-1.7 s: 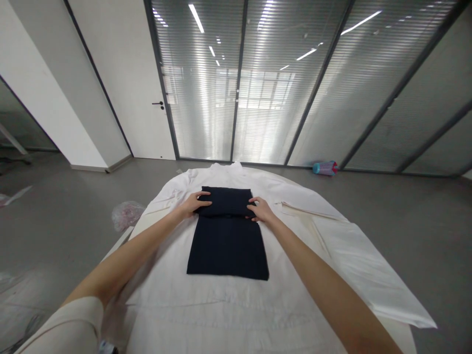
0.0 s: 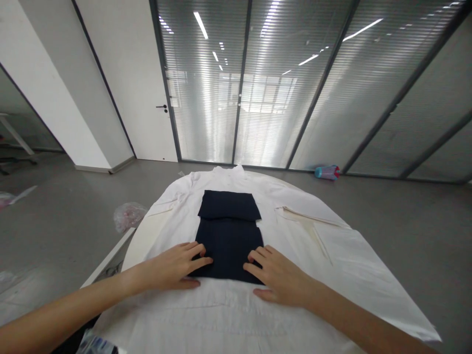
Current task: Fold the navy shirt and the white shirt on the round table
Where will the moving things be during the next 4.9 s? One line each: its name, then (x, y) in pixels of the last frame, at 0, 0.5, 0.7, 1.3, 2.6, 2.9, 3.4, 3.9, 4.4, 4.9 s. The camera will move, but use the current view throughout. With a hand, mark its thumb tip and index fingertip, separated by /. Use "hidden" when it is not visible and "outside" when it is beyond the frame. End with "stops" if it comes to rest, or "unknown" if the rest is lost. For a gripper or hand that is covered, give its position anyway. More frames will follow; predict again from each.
navy shirt: (229, 234) (230, 234) (229, 234) (230, 210) (229, 211) (235, 189) (238, 214) stops
left hand: (199, 283)/(215, 263) (198, 263)/(206, 259) (192, 256)/(203, 257) (213, 194)/(211, 194) (213, 196)/(213, 197) (212, 183)/(214, 180) (225, 228)/(228, 221) (232, 214)/(234, 212) (231, 216)/(230, 201) (216, 209)/(212, 203)
right hand: (253, 290)/(245, 271) (265, 274)/(253, 261) (266, 274)/(258, 270) (256, 194)/(251, 189) (247, 203)/(244, 199) (260, 187)/(255, 182) (251, 232)/(248, 222) (242, 211)/(239, 211) (243, 211)/(250, 202) (238, 204)/(243, 198)

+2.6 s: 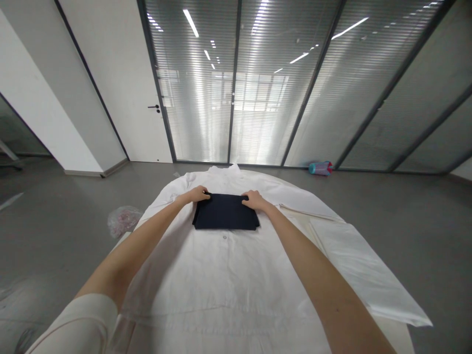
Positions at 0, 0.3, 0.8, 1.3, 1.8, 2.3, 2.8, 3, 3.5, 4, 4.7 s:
navy shirt: (226, 211) (230, 189) (234, 214) (234, 215) (235, 214) (232, 215) (234, 214) (245, 205) (393, 247) (377, 265) (361, 266)
left hand: (209, 197)/(209, 198) (207, 183)/(209, 181) (222, 229)/(225, 221) (229, 214)/(231, 212) (228, 215)/(227, 201) (212, 210)/(208, 203) (215, 222)/(211, 187) (223, 202)/(213, 173) (335, 199)/(326, 191) (334, 222)/(331, 216) (298, 269)/(312, 254)
right hand: (243, 202)/(240, 198) (255, 186)/(250, 181) (249, 231)/(245, 221) (238, 211)/(236, 211) (240, 210)/(246, 200) (235, 203)/(240, 197) (247, 207)/(247, 197) (260, 203)/(260, 196) (411, 248)/(404, 243) (383, 243)/(388, 233) (343, 236)/(345, 225)

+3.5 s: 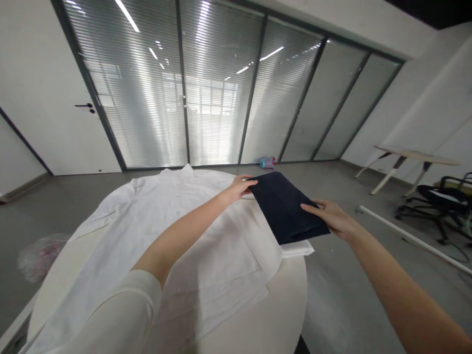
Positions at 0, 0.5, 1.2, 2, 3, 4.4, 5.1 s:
navy shirt: (287, 206) (284, 222) (279, 227) (270, 220) stops
white button-up shirt: (166, 227) (166, 227) (166, 227) (166, 246) (176, 248) (183, 242) (179, 242)
left hand: (259, 182)/(255, 177) (262, 200)/(261, 196) (237, 241)/(247, 227) (47, 347)/(86, 320) (163, 226)/(168, 221) (170, 218)/(174, 210) (150, 194)/(160, 193)
right hand: (298, 205)/(298, 204) (290, 207)/(294, 201) (271, 209)/(273, 201) (243, 240)/(240, 226) (231, 218)/(229, 215) (266, 182)/(267, 182) (194, 192)/(191, 191)

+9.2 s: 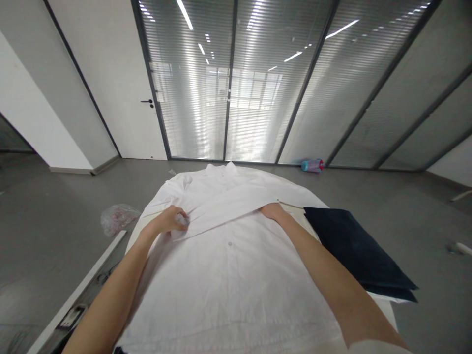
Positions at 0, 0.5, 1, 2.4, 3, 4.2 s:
left hand: (184, 229)/(185, 218) (207, 220)/(206, 208) (210, 228)/(208, 211) (189, 217)/(181, 214) (190, 216)/(183, 213) (183, 280)/(186, 272)
right hand: (257, 203)/(253, 191) (256, 210)/(255, 211) (253, 203)/(257, 194) (257, 187)/(261, 185) (263, 182)/(265, 184) (272, 203)/(276, 203)

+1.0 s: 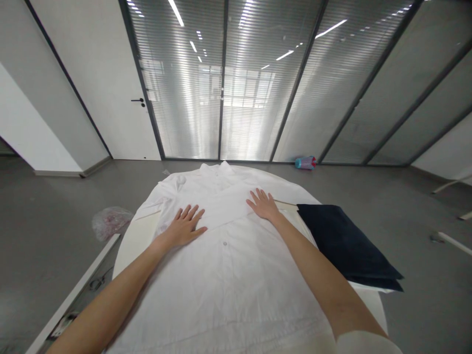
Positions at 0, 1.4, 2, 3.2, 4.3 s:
left hand: (205, 229)/(203, 211) (183, 218)/(175, 216) (184, 218)/(176, 215) (177, 283)/(180, 275) unknown
right hand: (248, 202)/(252, 192) (252, 185)/(255, 184) (257, 180)/(259, 182) (266, 201)/(270, 201) (320, 296)/(315, 286)

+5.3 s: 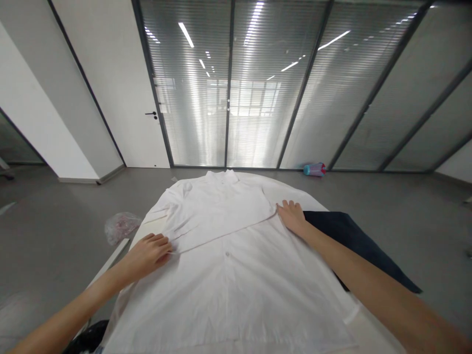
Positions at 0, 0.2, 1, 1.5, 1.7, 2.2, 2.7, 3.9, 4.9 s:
left hand: (168, 253)/(167, 256) (184, 242)/(181, 243) (238, 198)/(235, 197) (265, 183)/(262, 184) (266, 184)/(264, 185) (262, 184)/(262, 183) (224, 214)/(228, 212) (160, 261)/(162, 256) (260, 185)/(259, 183)
right hand: (283, 209)/(280, 209) (277, 202)/(274, 202) (247, 229)/(249, 230) (271, 213)/(271, 207) (270, 208)/(267, 205) (275, 213)/(275, 203) (267, 221)/(260, 213) (271, 213)/(268, 208) (277, 213)/(272, 211)

